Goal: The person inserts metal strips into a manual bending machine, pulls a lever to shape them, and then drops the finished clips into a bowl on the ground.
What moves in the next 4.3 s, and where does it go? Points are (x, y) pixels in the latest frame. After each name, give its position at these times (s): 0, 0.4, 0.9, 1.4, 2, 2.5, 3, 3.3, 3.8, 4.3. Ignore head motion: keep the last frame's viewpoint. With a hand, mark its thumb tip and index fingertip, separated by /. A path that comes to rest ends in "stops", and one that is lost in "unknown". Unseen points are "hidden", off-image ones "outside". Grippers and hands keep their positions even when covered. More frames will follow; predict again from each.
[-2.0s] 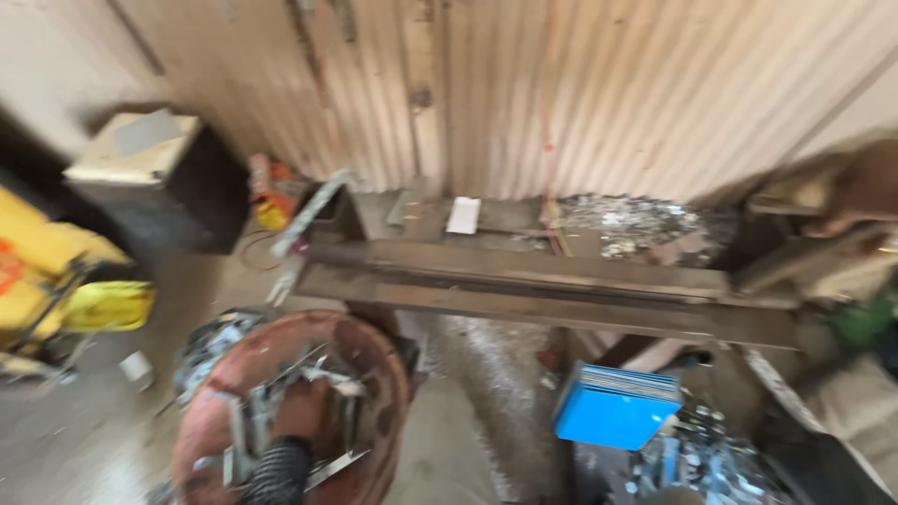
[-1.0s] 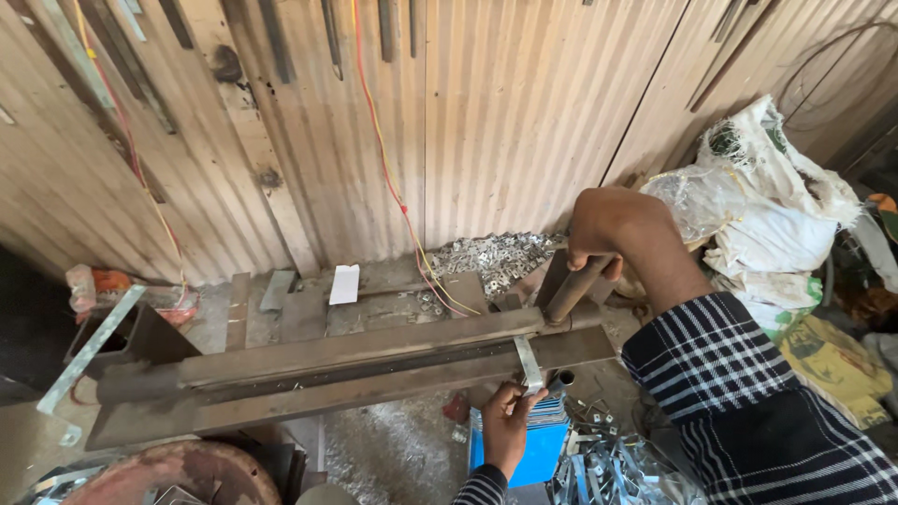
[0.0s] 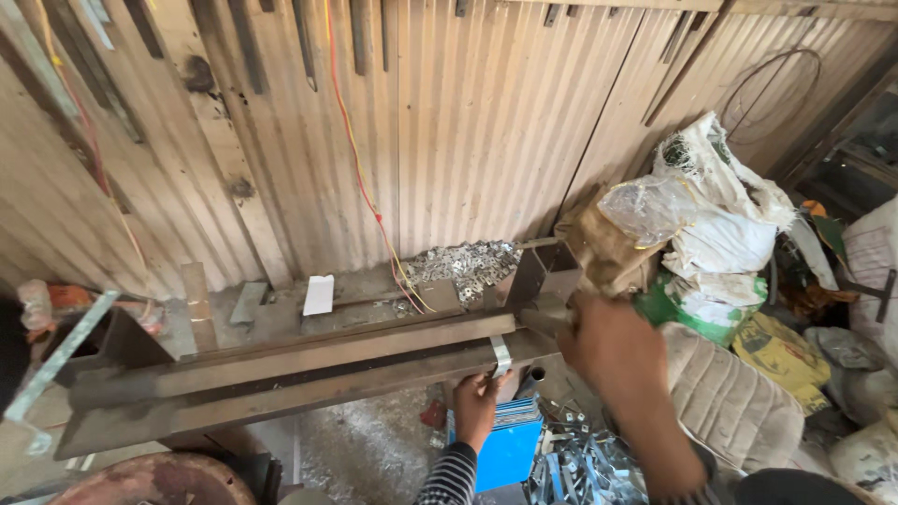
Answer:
steel lever handle of the bending machine: (554, 325) (549, 382) (545, 295) (543, 286) (542, 279) (548, 337) (544, 382) (547, 351) (542, 294) (544, 295)
bent galvanized metal strip: (501, 358) (498, 371) (534, 383) (522, 365) (499, 354) (493, 360) (492, 375) (497, 377) (527, 399) (613, 471)
left hand: (500, 379)/(501, 370) (502, 432)/(511, 415) (538, 408)/(557, 405) (525, 395)/(531, 389) (498, 374)/(505, 371) (495, 381)/(500, 378) (492, 395)/(489, 391) (495, 395)/(492, 387) (525, 423)/(528, 419) (606, 460)/(606, 454)
right hand: (562, 332)/(580, 317) (550, 409)/(573, 409) (542, 288)/(559, 281) (543, 274)/(561, 268) (543, 262)/(556, 256) (556, 348)/(573, 334) (548, 411)/(568, 416) (551, 375)/(571, 351) (538, 253)/(561, 247) (524, 248)/(555, 236)

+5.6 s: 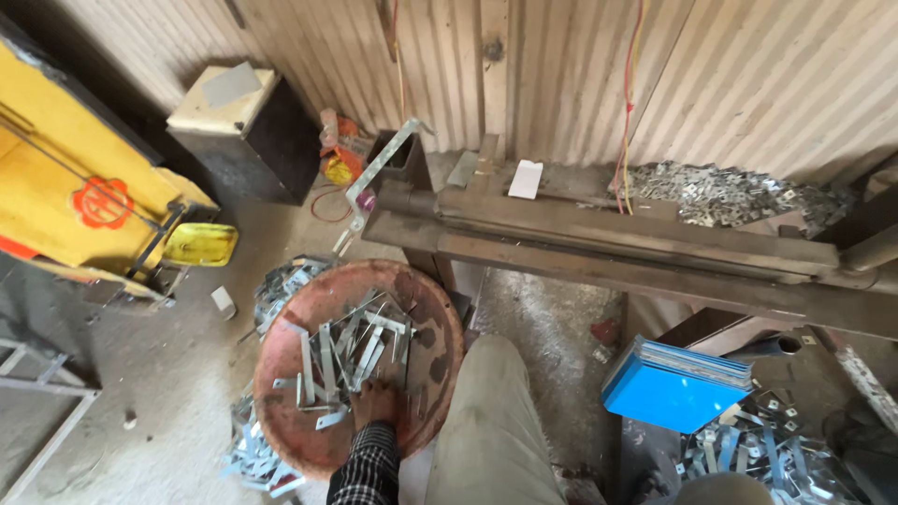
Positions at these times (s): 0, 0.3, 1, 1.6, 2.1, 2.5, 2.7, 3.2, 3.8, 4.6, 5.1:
steel lever handle of the bending machine: hidden outside outside outside outside outside outside (849, 354) (892, 280) outside outside
bent galvanized metal strip: hidden hidden hidden (721, 325) (762, 309) (761, 304) (756, 305) (761, 329) (751, 299) (762, 318) (757, 303)
left hand: (397, 393)/(391, 388) (389, 382)/(387, 374) (390, 349)/(382, 335) (711, 358)/(726, 362) (747, 328)/(758, 332) (747, 325)/(755, 323) (741, 325)/(752, 325) (745, 394)/(756, 388) (734, 375)/(733, 372) (726, 340)/(741, 329) (741, 326)/(750, 322)

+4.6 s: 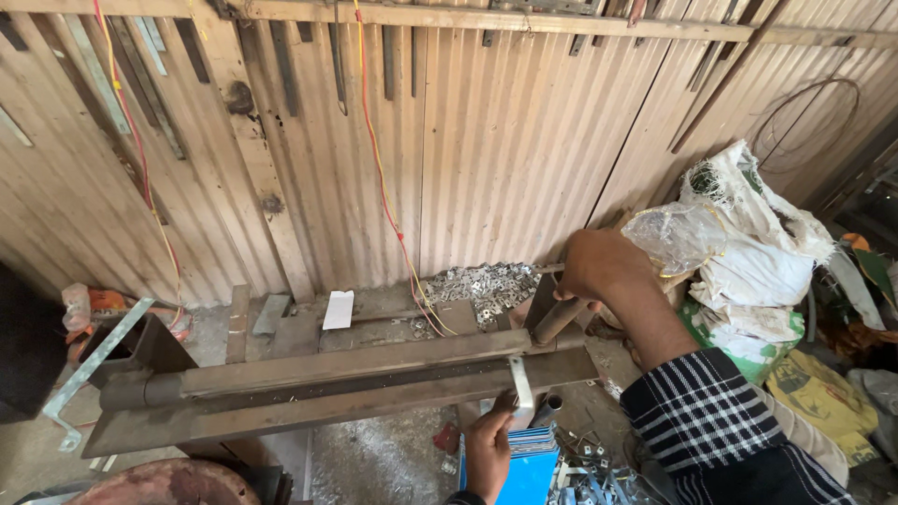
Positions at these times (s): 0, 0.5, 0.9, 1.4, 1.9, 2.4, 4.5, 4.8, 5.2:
steel lever handle of the bending machine: (561, 314) (558, 311) (558, 321) (568, 395) (568, 352) (559, 326) hidden hidden (550, 307)
bent galvanized metal strip: (522, 389) (515, 377) (515, 376) (515, 398) (528, 416) (585, 491) hidden hidden hidden
bent galvanized metal strip: hidden hidden hidden hidden hidden hidden outside (274, 495) (507, 399)
left hand: (506, 418)/(512, 404) (511, 401)/(517, 395) (509, 398)/(516, 392) (509, 414)/(509, 408) (530, 435)/(528, 432) outside outside outside/(312, 498) (506, 433)/(518, 435)
right hand: (561, 296)/(578, 286) (558, 291)/(576, 283) (564, 304)/(584, 286) (576, 430)/(594, 420) (576, 356)/(588, 349) (564, 304)/(579, 280) unknown

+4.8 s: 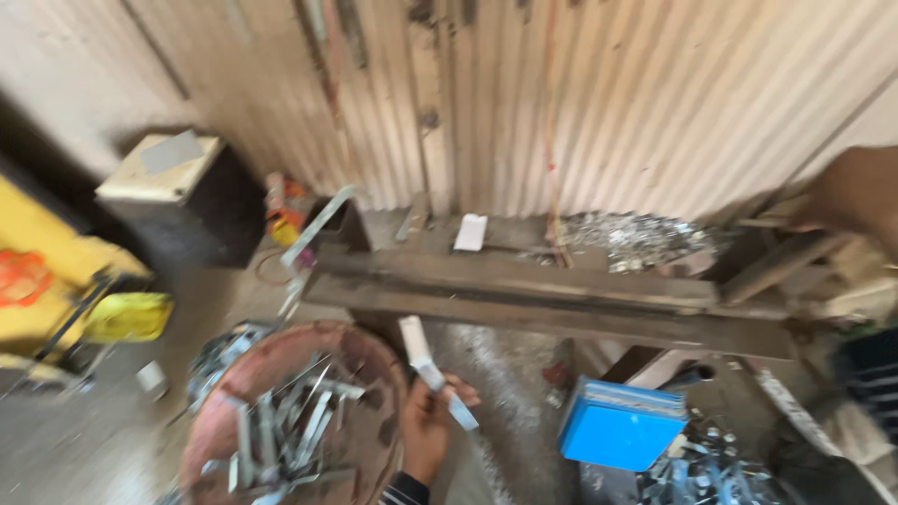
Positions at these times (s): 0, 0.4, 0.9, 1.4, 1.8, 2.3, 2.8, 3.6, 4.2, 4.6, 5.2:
steel lever handle of the bending machine: hidden (769, 260) (769, 260) (764, 287) (745, 376) (761, 335) (788, 270) (779, 269) (769, 339) (743, 374) (766, 289)
bent galvanized metal strip: (432, 373) (664, 350) (661, 337) (657, 334) (660, 363) (660, 328) (804, 413) (666, 337) (662, 348) (661, 365) (688, 413)
left hand: (452, 390)/(462, 385) (662, 383)/(675, 388) (666, 358)/(679, 366) (662, 355)/(675, 362) (660, 388)/(653, 361) (638, 389)/(640, 386) (781, 414)/(788, 401) (659, 359)/(666, 360) (662, 373)/(662, 370) (663, 391)/(656, 393) (688, 451)/(691, 453)

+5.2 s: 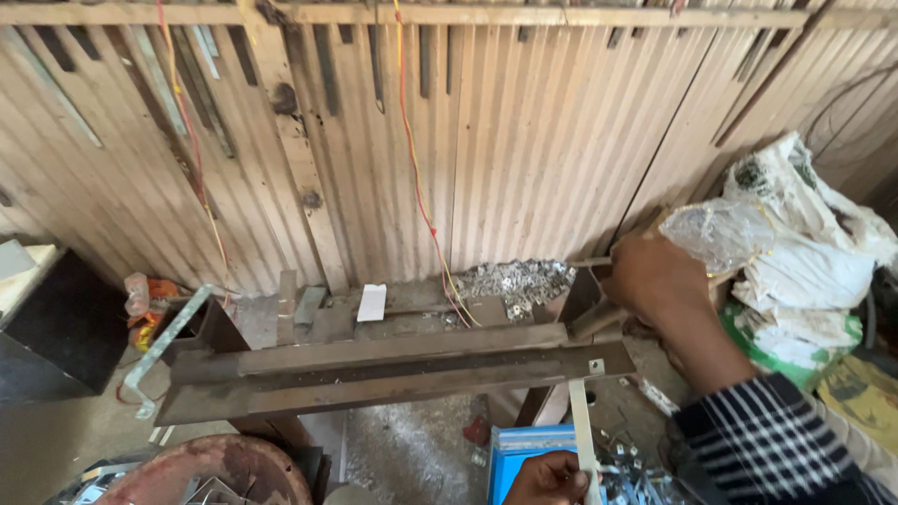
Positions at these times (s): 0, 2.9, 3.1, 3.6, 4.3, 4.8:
steel lever handle of the bending machine: (596, 316) hidden (603, 299) (597, 298) (595, 303) (606, 387)
bent galvanized metal strip: (584, 438) (634, 503) stops
bent galvanized metal strip: hidden (248, 496) (325, 445) (552, 384) (551, 369) (550, 394)
left hand: (586, 476)/(589, 476) outside/(247, 498) (339, 494)/(344, 490) (554, 417)/(564, 417) (551, 391)/(559, 390) (548, 429)/(540, 418)

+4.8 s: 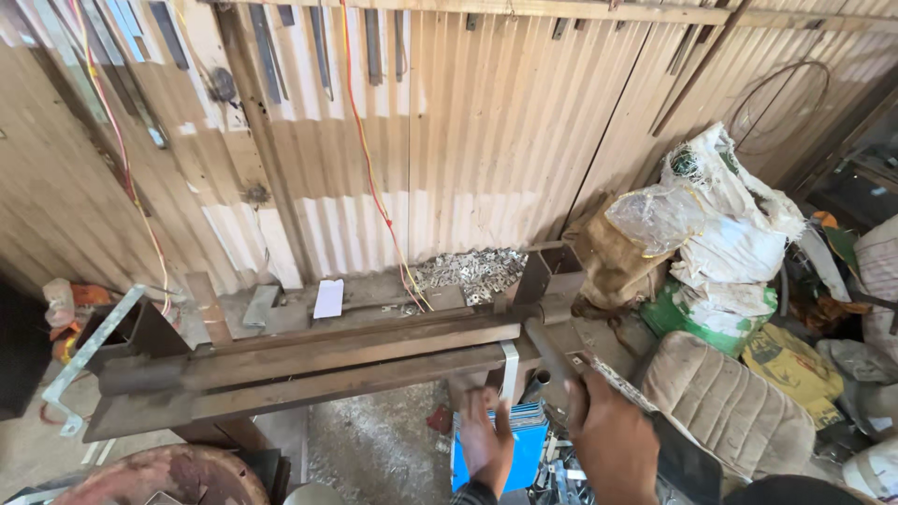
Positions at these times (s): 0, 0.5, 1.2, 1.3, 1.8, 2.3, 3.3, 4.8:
steel lever handle of the bending machine: (557, 359) (550, 350) (548, 293) (545, 292) (547, 288) (545, 300) (567, 335) hidden
bent galvanized metal strip: (508, 372) (504, 348) (609, 392) (544, 378) (507, 352) (506, 353) (525, 392) hidden
left hand: (507, 405)/(500, 395) (493, 402)/(498, 398) (582, 428)/(588, 413) (553, 411)/(556, 406) (507, 375)/(514, 371) (505, 374)/(509, 372) (527, 410)/(526, 402) outside
right hand: (573, 386)/(586, 384) (568, 369)/(578, 358) (547, 266)/(564, 257) (546, 265)/(562, 255) (544, 262)/(563, 262) (541, 282)/(581, 280) (562, 332)/(575, 325) unknown

